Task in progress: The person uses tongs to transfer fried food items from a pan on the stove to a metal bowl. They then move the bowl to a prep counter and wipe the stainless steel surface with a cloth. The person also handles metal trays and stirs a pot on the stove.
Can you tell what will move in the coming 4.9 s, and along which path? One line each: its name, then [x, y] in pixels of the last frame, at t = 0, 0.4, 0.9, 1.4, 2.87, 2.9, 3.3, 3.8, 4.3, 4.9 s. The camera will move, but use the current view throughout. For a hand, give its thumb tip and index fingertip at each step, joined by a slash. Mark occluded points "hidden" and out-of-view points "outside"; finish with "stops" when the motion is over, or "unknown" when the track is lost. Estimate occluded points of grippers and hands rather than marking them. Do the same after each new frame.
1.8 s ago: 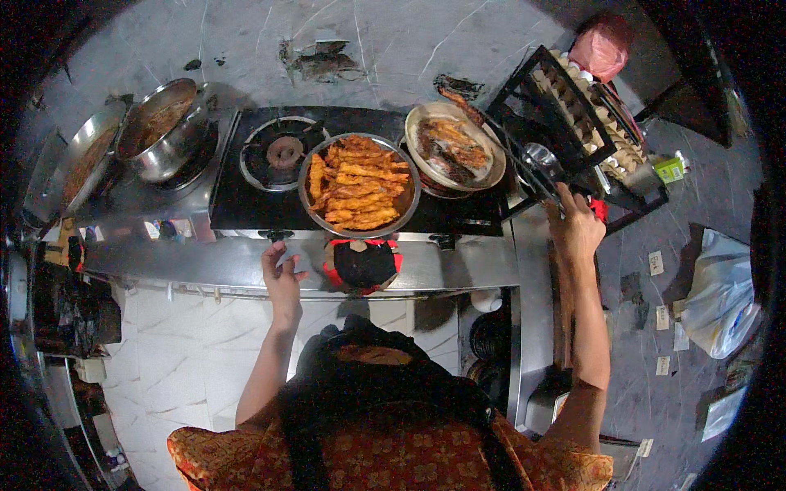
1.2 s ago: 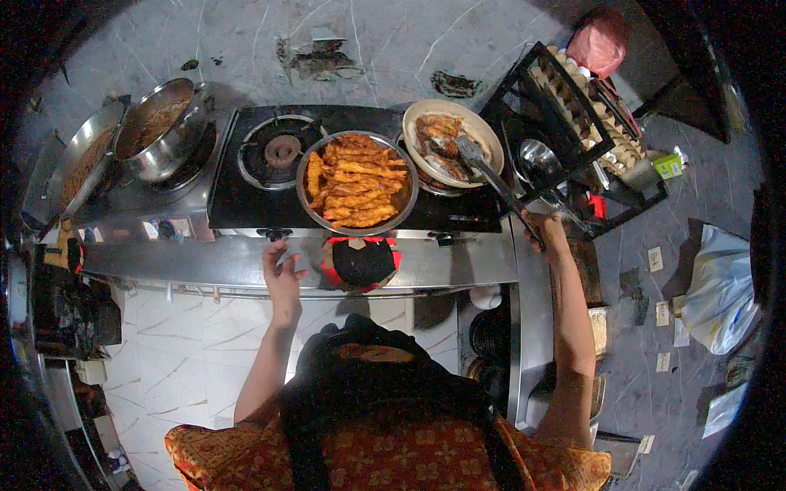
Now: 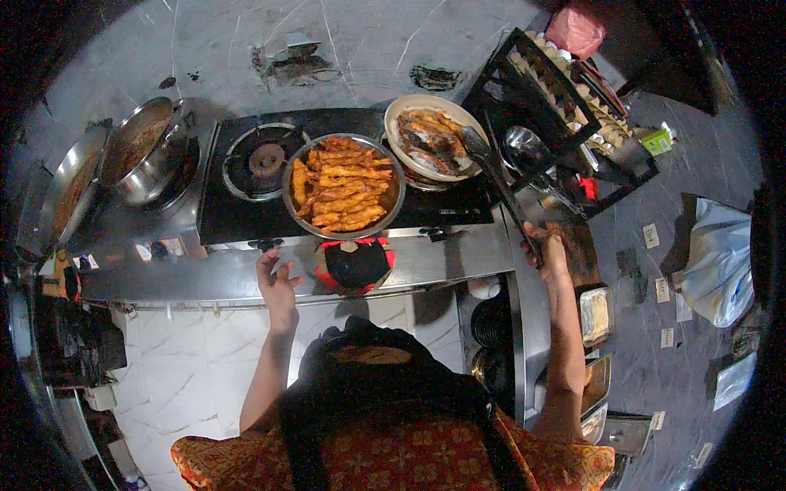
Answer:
metal tongs: [501, 189] [501, 183] [489, 188] [519, 174] [506, 168] [499, 160] [501, 173] [503, 178] [483, 164] [495, 151]
fried strip: hidden hidden hidden hidden [431, 118] [436, 110] [439, 128] hidden hidden [438, 86]
left hand: [285, 265]/[276, 251] [285, 265]/[277, 249] [282, 258]/[273, 245] [280, 261]/[271, 246] [284, 268]/[273, 253] [282, 269]/[271, 254] [126, 293]/[119, 294] [92, 267]/[92, 273] [100, 294]/[90, 300] [250, 386]/[237, 380]
right hand: [530, 225]/[525, 227] [525, 229]/[518, 234] [503, 226]/[496, 233] [519, 188]/[509, 189] [531, 195]/[539, 181] [531, 193]/[539, 179] [527, 203]/[537, 193] [535, 221]/[552, 208] [507, 207]/[526, 202] [522, 204]/[532, 186]

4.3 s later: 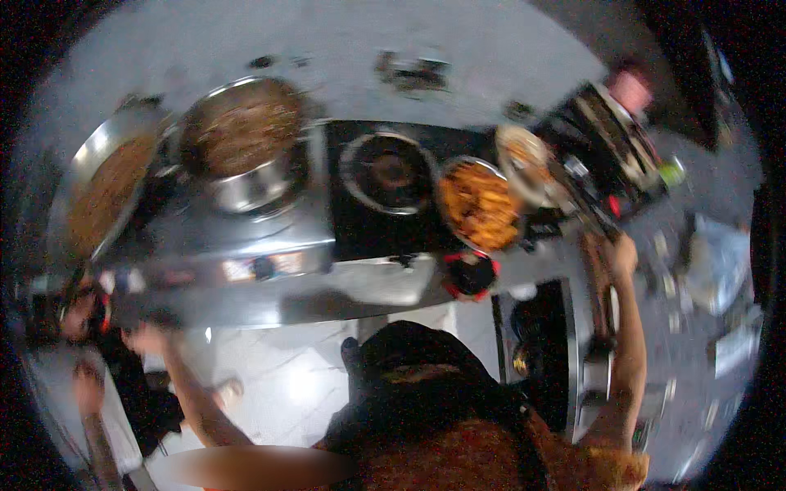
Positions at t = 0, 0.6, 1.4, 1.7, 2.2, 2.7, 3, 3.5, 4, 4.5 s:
metal tongs: [586, 204] [595, 196] [586, 198] [590, 202] [584, 202] [584, 203] [587, 202] [591, 204] [590, 207] [550, 240]
fried strip: hidden [561, 137] hidden hidden hidden hidden hidden hidden [561, 149] [478, 178]
left hand: [139, 313]/[125, 321] [323, 401]/[306, 396] [355, 394]/[346, 396] [341, 371]/[341, 382] [344, 378]/[348, 380] [349, 377]/[354, 374] [352, 378]/[357, 378] [350, 381]/[355, 378] [344, 377]/[349, 378] [343, 371]/[347, 370]
right hand: [603, 238]/[611, 234] [609, 236]/[614, 223] [603, 223]/[606, 213] [606, 230]/[608, 219] [601, 231]/[606, 218] [604, 234]/[608, 220] [605, 234]/[609, 220] [609, 232]/[614, 221] [605, 236]/[607, 235] [585, 275]/[587, 265]

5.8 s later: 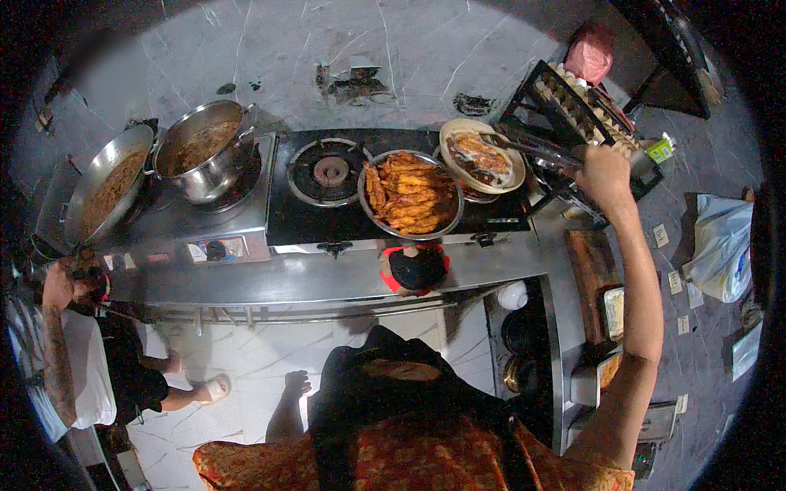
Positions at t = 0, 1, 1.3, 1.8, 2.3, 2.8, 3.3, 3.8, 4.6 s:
metal tongs: [534, 150] [546, 173] [548, 172] [546, 169] [545, 174] [542, 170] [544, 175] [553, 174] [511, 229]
fried strip: hidden hidden hidden [507, 134] [501, 143] [504, 131] [504, 140] [519, 136] [457, 203]
left hand: [301, 370]/[307, 370] [325, 382]/[327, 384] [321, 375]/[323, 377] [316, 372]/[320, 374] stops
right hand: [575, 169]/[588, 163] [577, 191]/[589, 187] [581, 194]/[593, 190] [577, 199]/[580, 197] [571, 202]/[574, 202] [568, 203]/[576, 199] [569, 205]/[577, 200] [580, 212]/[587, 206] [567, 264]/[564, 243]

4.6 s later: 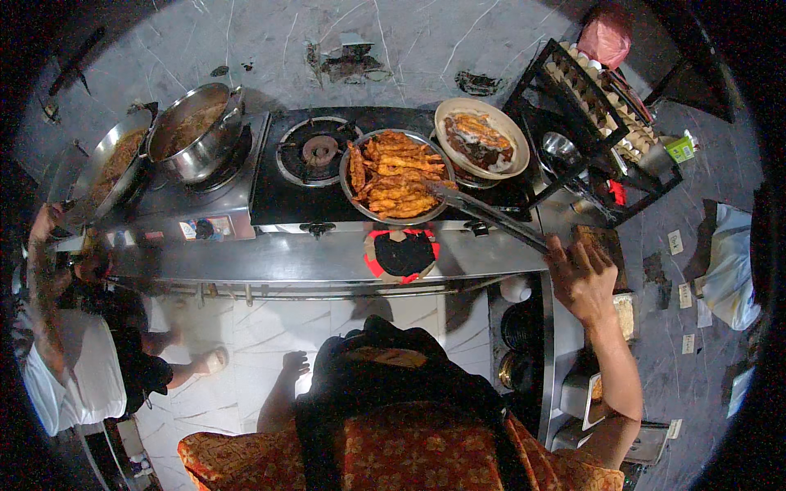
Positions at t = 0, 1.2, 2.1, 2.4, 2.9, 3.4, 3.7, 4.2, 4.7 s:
metal tongs: [491, 216] [536, 149] [546, 148] [551, 153] [559, 140] [544, 157] [542, 158] [482, 161] [521, 116]
fried strip: hidden hidden [497, 118] [504, 106] [516, 87] [499, 116] [497, 122] [414, 157] [403, 151]
right hand: [557, 261]/[554, 237] [577, 185]/[582, 171] [582, 181]/[591, 179] [583, 190]/[591, 188] [579, 179]/[589, 176] [571, 192]/[581, 188] [576, 199]/[586, 191] [550, 184]/[550, 159] [571, 142]/[580, 129]

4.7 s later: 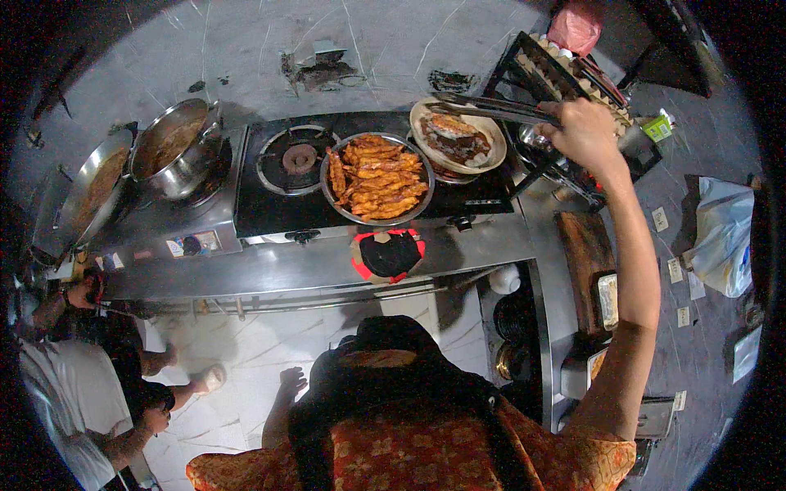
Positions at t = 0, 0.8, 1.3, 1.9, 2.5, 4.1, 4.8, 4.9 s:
metal tongs: [491, 108] [494, 118] [526, 123] [513, 135] [510, 138] [502, 102] [492, 127] [493, 129]
fried strip: hidden [450, 105] [482, 83] [471, 96] [464, 102] [378, 150] stops
left hand: [295, 367]/[302, 366] [307, 377]/[308, 373] [298, 357]/[304, 356] [299, 365]/[304, 365] [296, 362]/[303, 361] [301, 376]/[306, 374] [349, 419]/[351, 414] [347, 418]/[349, 413]
right hand: [543, 128]/[551, 115] [529, 135]/[536, 127] [555, 159]/[565, 158] [546, 166]/[559, 163] [546, 170]/[558, 164] [534, 108]/[544, 93] [532, 127]/[538, 116] [532, 128]/[538, 118]

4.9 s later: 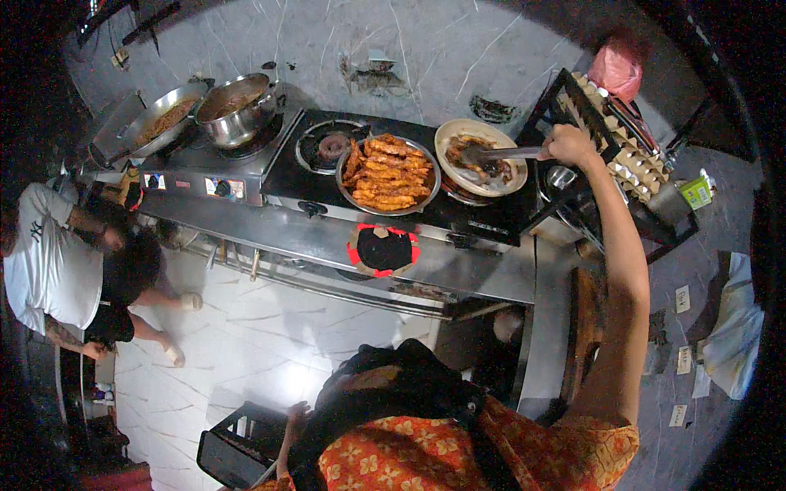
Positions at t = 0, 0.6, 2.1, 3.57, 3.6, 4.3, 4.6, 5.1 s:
metal tongs: [506, 152] [521, 144] [527, 168] [455, 131] [457, 130] [516, 170] [516, 176] [501, 152]
fried strip: hidden hidden [491, 137] [412, 157] stops
left hand: [300, 396]/[305, 393] [298, 396]/[300, 393] [351, 204]/[351, 202] [338, 194]/[340, 188] stops
right hand: [545, 157]/[555, 150] [546, 155]/[558, 147] [556, 201]/[569, 199] [504, 141]/[507, 124] [508, 139]/[511, 123] [544, 191]/[554, 189] [547, 196]/[554, 208] [527, 171]/[551, 173]

